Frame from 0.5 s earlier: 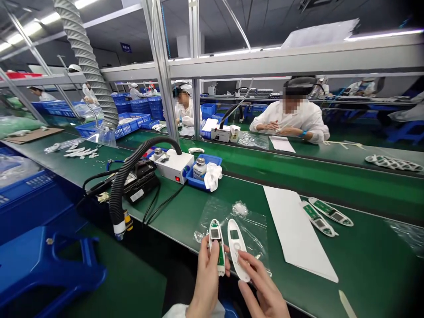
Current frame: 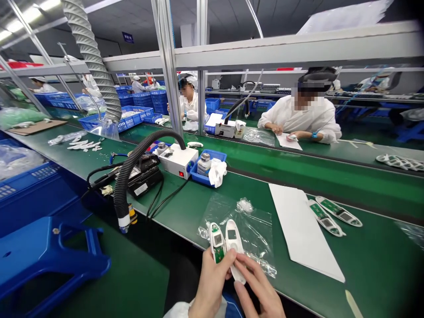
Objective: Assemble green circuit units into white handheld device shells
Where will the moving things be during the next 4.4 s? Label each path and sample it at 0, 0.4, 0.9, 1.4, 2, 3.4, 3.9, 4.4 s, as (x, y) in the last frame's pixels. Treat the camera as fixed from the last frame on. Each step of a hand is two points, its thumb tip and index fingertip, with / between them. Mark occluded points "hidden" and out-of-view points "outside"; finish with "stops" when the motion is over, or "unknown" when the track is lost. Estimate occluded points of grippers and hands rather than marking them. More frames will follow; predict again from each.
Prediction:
white device body with green circuit board: (217, 245) (222, 253) (207, 257) (209, 257) (201, 260) (179, 279) (224, 262) (228, 259)
white front shell with buttons: (235, 249) (237, 261) (220, 266) (221, 245) (217, 267) (196, 288) (243, 274) (246, 270)
left hand: (235, 246)/(230, 251) (238, 256)/(233, 267) (222, 265)/(216, 272) (218, 268)/(222, 271) (218, 266)/(212, 273) (197, 282)/(195, 274) (241, 272)/(235, 268) (247, 268)/(242, 269)
right hand: (240, 282)/(234, 260) (233, 248)/(232, 258) (219, 263)/(214, 269) (214, 262)/(209, 267) (247, 202)/(246, 207) (266, 310)/(259, 307) (270, 258)/(269, 266) (281, 269)/(282, 280)

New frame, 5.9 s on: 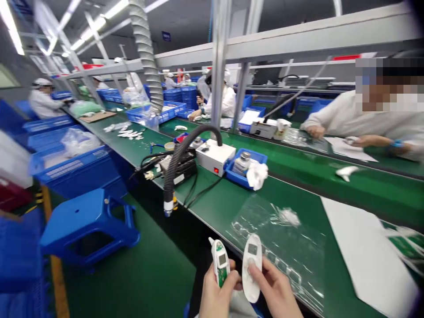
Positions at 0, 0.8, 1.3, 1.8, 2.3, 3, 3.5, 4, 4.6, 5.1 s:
white device body with green circuit board: (221, 262) (160, 241) (158, 236) (182, 256) (192, 261) (204, 252) (199, 247) (194, 242) (192, 258) (196, 263)
white front shell with buttons: (252, 267) (172, 236) (172, 234) (209, 257) (220, 264) (222, 258) (216, 252) (210, 246) (209, 266) (214, 271)
white wiping cloth: (256, 174) (256, 174) (256, 174) (256, 174) (256, 174) (256, 174) (262, 168) (249, 173) (226, 262) (239, 269)
left hand: (233, 265)/(229, 261) (154, 230)/(167, 238) (153, 224)/(166, 227) (175, 242)/(188, 243) (189, 247)/(198, 244) (224, 254)/(217, 254) unknown
right hand: (247, 265)/(244, 264) (172, 223)/(170, 238) (172, 220)/(169, 232) (213, 250)/(202, 259) (226, 256)/(213, 264) (240, 225)/(233, 219) (268, 149)/(269, 157) (242, 159)/(242, 158) (225, 255)/(208, 258) (229, 240)/(220, 232)

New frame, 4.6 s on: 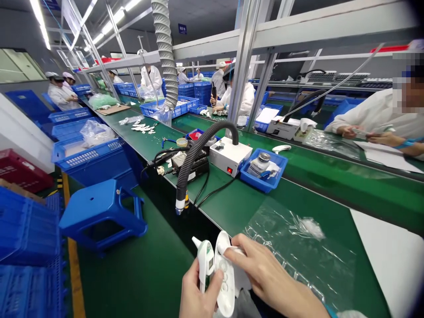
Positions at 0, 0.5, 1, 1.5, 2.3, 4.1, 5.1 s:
white device body with green circuit board: (205, 262) (209, 268) (210, 264) (212, 259) (278, 264) outside outside
white front shell with buttons: (225, 274) (228, 280) (229, 276) (231, 268) (334, 298) outside outside
white wiping cloth: (240, 269) (255, 280) (286, 284) (276, 173) stops
left hand: (226, 266)/(221, 266) (233, 274)/(224, 267) (233, 270)/(227, 273) (238, 264)/(228, 259) (315, 269)/(310, 269) outside outside
right hand: (243, 264)/(223, 265) (249, 249)/(237, 238) (277, 267)/(268, 264) (286, 163)/(284, 161) outside/(343, 294) outside outside

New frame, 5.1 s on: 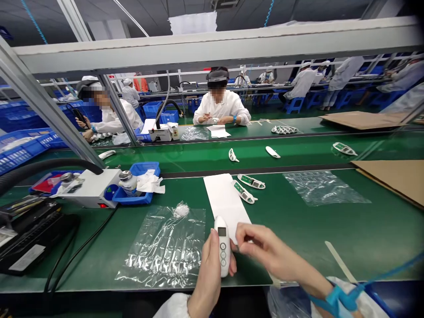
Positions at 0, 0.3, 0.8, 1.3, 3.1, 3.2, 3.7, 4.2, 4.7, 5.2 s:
white device body with green circuit board: (222, 246) (215, 256) (214, 258) (211, 256) (154, 158) stops
white front shell with buttons: (223, 246) (216, 256) (216, 258) (215, 256) (154, 158) stops
white device body with green circuit board: (233, 155) (233, 155) (233, 155) (233, 155) (207, 160) (191, 178) (107, 268) outside outside outside
white front shell with buttons: (272, 152) (272, 152) (272, 152) (272, 152) (210, 160) (196, 178) (161, 275) outside outside outside
left hand: (214, 228)/(233, 247) (202, 237)/(221, 260) (199, 241)/(218, 263) (207, 244)/(218, 260) (173, 226)/(178, 220) (173, 220)/(178, 203) (157, 249)/(160, 254) (179, 304)/(171, 302) (158, 295)/(157, 301) (135, 305)/(140, 289)
right hand: (238, 237)/(244, 247) (217, 237)/(218, 249) (213, 238)/(216, 250) (211, 236)/(212, 242) (212, 170)/(214, 169) (202, 189)/(204, 186) (189, 228)/(189, 238) (169, 271)/(170, 279) (167, 228)/(173, 239) (180, 243)/(183, 254)

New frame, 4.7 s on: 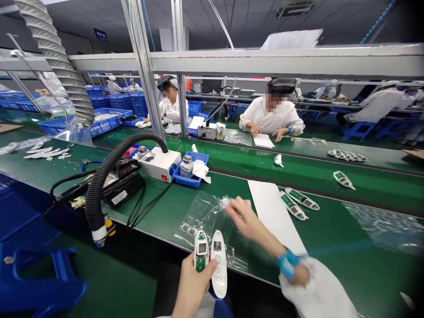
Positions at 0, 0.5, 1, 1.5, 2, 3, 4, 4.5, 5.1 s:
white device body with green circuit board: (201, 253) (185, 255) (191, 255) (208, 259) (207, 257) (51, 290) (59, 285) (76, 309) (73, 316)
white front shell with buttons: (219, 263) (200, 260) (206, 261) (224, 270) (223, 269) (112, 271) (82, 280) (117, 292) (133, 294)
left hand: (219, 259)/(213, 264) (201, 257)/(198, 249) (204, 259)/(200, 257) (221, 267)/(217, 269) (222, 268)/(218, 269) (84, 262)/(109, 260) (86, 257)/(109, 258) (108, 279)/(127, 273) (114, 283)/(133, 272)
right hand: (228, 210)/(232, 221) (232, 227)/(234, 237) (240, 252)/(240, 261) (228, 249)/(231, 260) (227, 251)/(235, 259) (138, 243)/(135, 263) (117, 246)/(114, 265) (152, 268)/(140, 281) (163, 270)/(148, 281)

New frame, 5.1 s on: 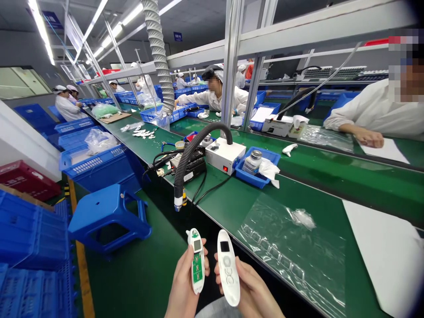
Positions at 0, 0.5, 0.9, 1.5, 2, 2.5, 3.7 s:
white device body with green circuit board: (197, 260) (225, 260) (257, 276) (327, 288) (388, 299) (404, 307) (370, 305)
white front shell with buttons: (228, 267) (232, 263) (264, 280) (335, 293) (397, 304) (407, 309) (373, 307)
left hand: (193, 243)/(202, 241) (235, 255)/(228, 242) (270, 271)/(267, 265) unknown
right hand: (234, 256)/(217, 257) (231, 273)/(224, 252) (273, 277)/(267, 262) (413, 311)/(384, 296) (395, 273)/(391, 275) outside (389, 285)/(391, 302)

